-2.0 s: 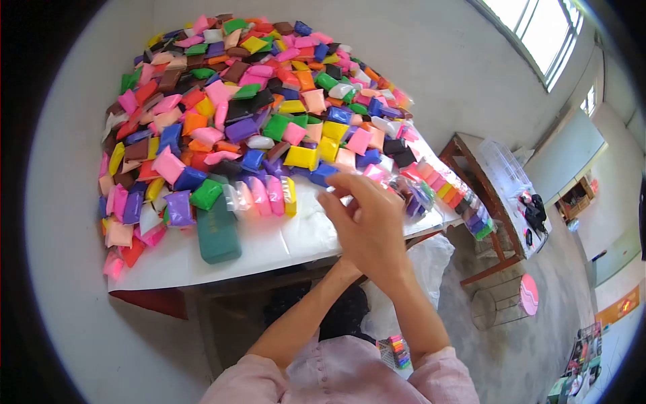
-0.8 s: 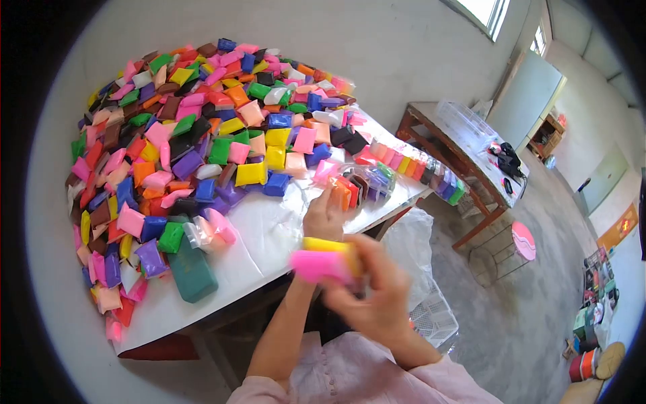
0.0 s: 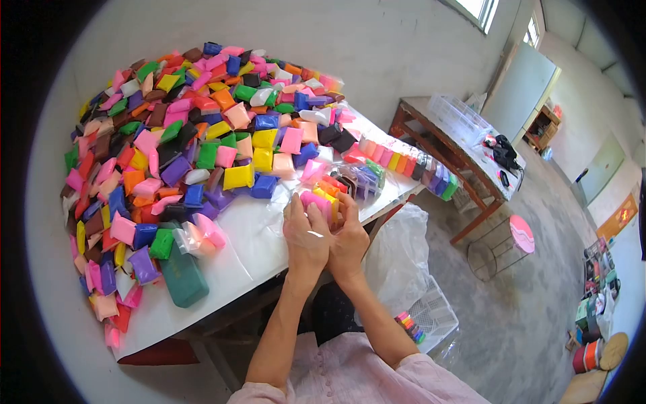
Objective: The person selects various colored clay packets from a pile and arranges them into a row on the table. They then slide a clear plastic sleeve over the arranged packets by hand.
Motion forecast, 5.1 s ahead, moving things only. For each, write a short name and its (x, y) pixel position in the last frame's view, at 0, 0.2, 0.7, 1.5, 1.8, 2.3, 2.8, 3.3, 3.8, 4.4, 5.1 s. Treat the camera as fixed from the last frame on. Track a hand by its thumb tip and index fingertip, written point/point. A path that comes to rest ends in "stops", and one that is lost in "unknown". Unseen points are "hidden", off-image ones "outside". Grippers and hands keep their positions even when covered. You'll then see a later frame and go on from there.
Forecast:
yellow and pink clay packet pair: (320, 204) (315, 202) (309, 197) stops
pink and peach clay packet pair: (204, 234) (204, 234) (204, 234) (204, 234) (204, 234) (204, 234) (202, 227) (201, 223) (346, 271) (323, 217) (304, 217)
left hand: (315, 207)/(299, 193) (309, 210)/(297, 203) (308, 211)/(298, 205) (316, 208)/(299, 196) (316, 208)/(299, 196) (316, 207)/(297, 196) (316, 209)/(298, 197) (315, 210)/(298, 196) (305, 213)/(296, 195) (307, 216)/(296, 192) (298, 240)/(282, 212)
right hand: (317, 212)/(342, 195) (316, 215)/(338, 194) (318, 215)/(333, 207) (330, 228)/(337, 213) (333, 244)/(334, 233) (175, 252)/(205, 220) (190, 256)/(205, 215) (197, 231)/(208, 217) (336, 280)/(353, 247) (323, 217)/(329, 202) (302, 226)/(322, 199)

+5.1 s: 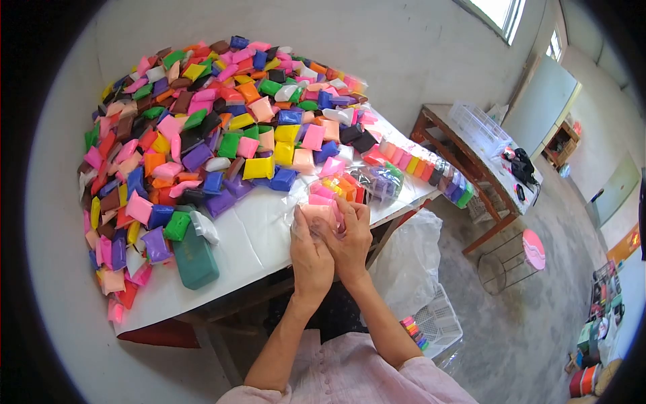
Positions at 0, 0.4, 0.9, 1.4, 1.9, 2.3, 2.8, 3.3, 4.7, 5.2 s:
pink and peach clay packet pair: (320, 211) (315, 207) (314, 205) (301, 198) stops
white clay packet: (204, 226) (204, 226) (204, 226) (204, 226) (204, 226) (204, 226) (201, 219) (363, 254) (281, 203) (278, 206)
clear plastic sleeve with clay packets: (352, 191) (351, 191) (350, 189) (346, 190) (343, 191) (339, 191) (337, 195) (340, 196) (332, 194) (331, 196)
left hand: (312, 234)/(299, 205) (317, 236)/(300, 207) (316, 241)/(307, 217) (310, 245)/(306, 230) (316, 235)/(298, 210) (322, 228)/(295, 206) (320, 231)/(294, 206) (309, 243)/(298, 207) (288, 224)/(284, 220) (272, 230)/(270, 225)
right hand: (317, 220)/(339, 195) (317, 214)/(338, 198) (311, 213)/(335, 200) (308, 213)/(328, 202) (317, 215)/(323, 211) (259, 226)/(259, 212) (207, 239)/(201, 224) (361, 260)/(378, 242) (291, 216)/(302, 215) (294, 233)/(302, 231)

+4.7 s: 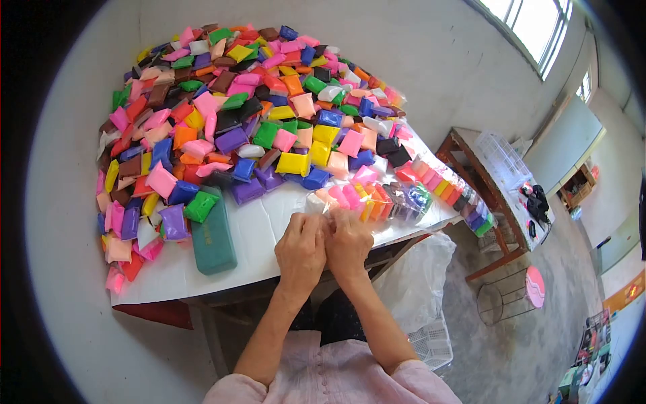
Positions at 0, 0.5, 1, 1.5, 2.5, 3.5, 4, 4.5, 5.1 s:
yellow and pink clay packet pair: (356, 199) (359, 203) (328, 210) stops
pink and peach clay packet pair: (332, 199) (334, 203) (300, 219) stops
white clay packet: (315, 204) (313, 205) (283, 222) stops
clear plastic sleeve with clay packets: (369, 204) (368, 207) (377, 212) (367, 210) (361, 202) (350, 210) (349, 209) (344, 209) (343, 210)
left hand: (320, 226)/(317, 222) (302, 229)/(301, 224) (320, 280)/(330, 249) (403, 270)/(412, 245) (397, 242)/(412, 221) (389, 255)/(398, 224) (391, 255)/(402, 227) (389, 250)/(399, 223) (383, 247)/(386, 230)
right hand: (322, 218)/(333, 219) (323, 236)/(331, 235) (418, 236)/(458, 213) (424, 226)/(436, 201) (379, 217)/(374, 198) (424, 182)/(414, 170) (404, 162)/(383, 169) (401, 237)/(392, 206) (378, 228)/(372, 203)

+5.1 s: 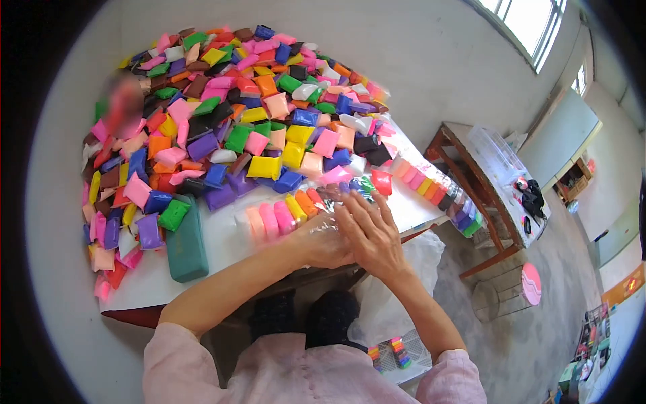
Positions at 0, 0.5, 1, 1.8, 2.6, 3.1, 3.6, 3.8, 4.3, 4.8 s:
yellow and pink clay packet pair: (290, 213) (290, 213) (290, 213) (290, 213) (290, 227) (284, 225) (283, 221) (283, 219) (278, 201) (278, 205)
pink and peach clay packet pair: (262, 222) (262, 222) (262, 222) (262, 222) (264, 235) (257, 230) (256, 223) (257, 221) (253, 211) (253, 214)
white clay packet: (243, 227) (243, 227) (243, 227) (243, 227) hidden hidden (243, 232) (239, 221) (235, 212) (234, 220)
clear plastic sleeve with clay packets: (311, 215) (309, 217) (306, 228) (312, 227) (312, 224) (308, 220) (307, 217) (305, 213) (303, 202) (304, 204)
left hand: (357, 252)/(361, 235) (361, 250)/(368, 229) (343, 299)/(351, 279) (267, 274)/(238, 215) (267, 253)/(245, 224) (264, 250)/(240, 222) (266, 240)/(242, 212) (264, 227)/(241, 206) (260, 193)/(246, 206) (248, 198)/(237, 203)
right hand: (348, 234)/(339, 208) (354, 246)/(345, 222) (349, 258)/(345, 234) (380, 242)/(388, 195) (367, 212)/(382, 200) (356, 221)/(374, 183) (352, 211)/(372, 190) (351, 206)/(373, 183) (347, 184)/(371, 186) (354, 169)/(373, 188)

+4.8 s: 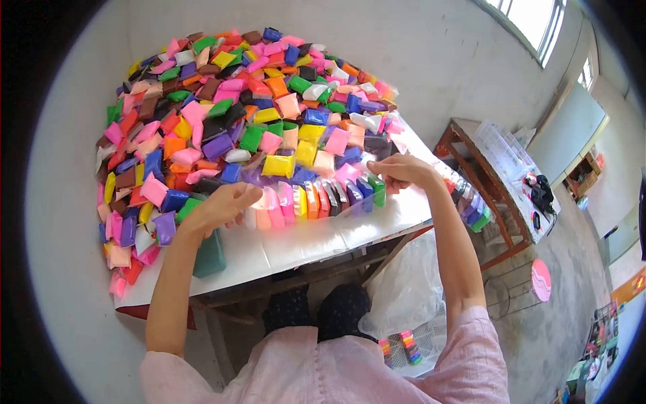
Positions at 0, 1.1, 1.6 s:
left hand: (263, 195)/(253, 200) (291, 238)/(286, 201) (308, 216)/(310, 195)
right hand: (365, 166)/(384, 184) (366, 211)/(377, 188) (334, 201)/(338, 192)

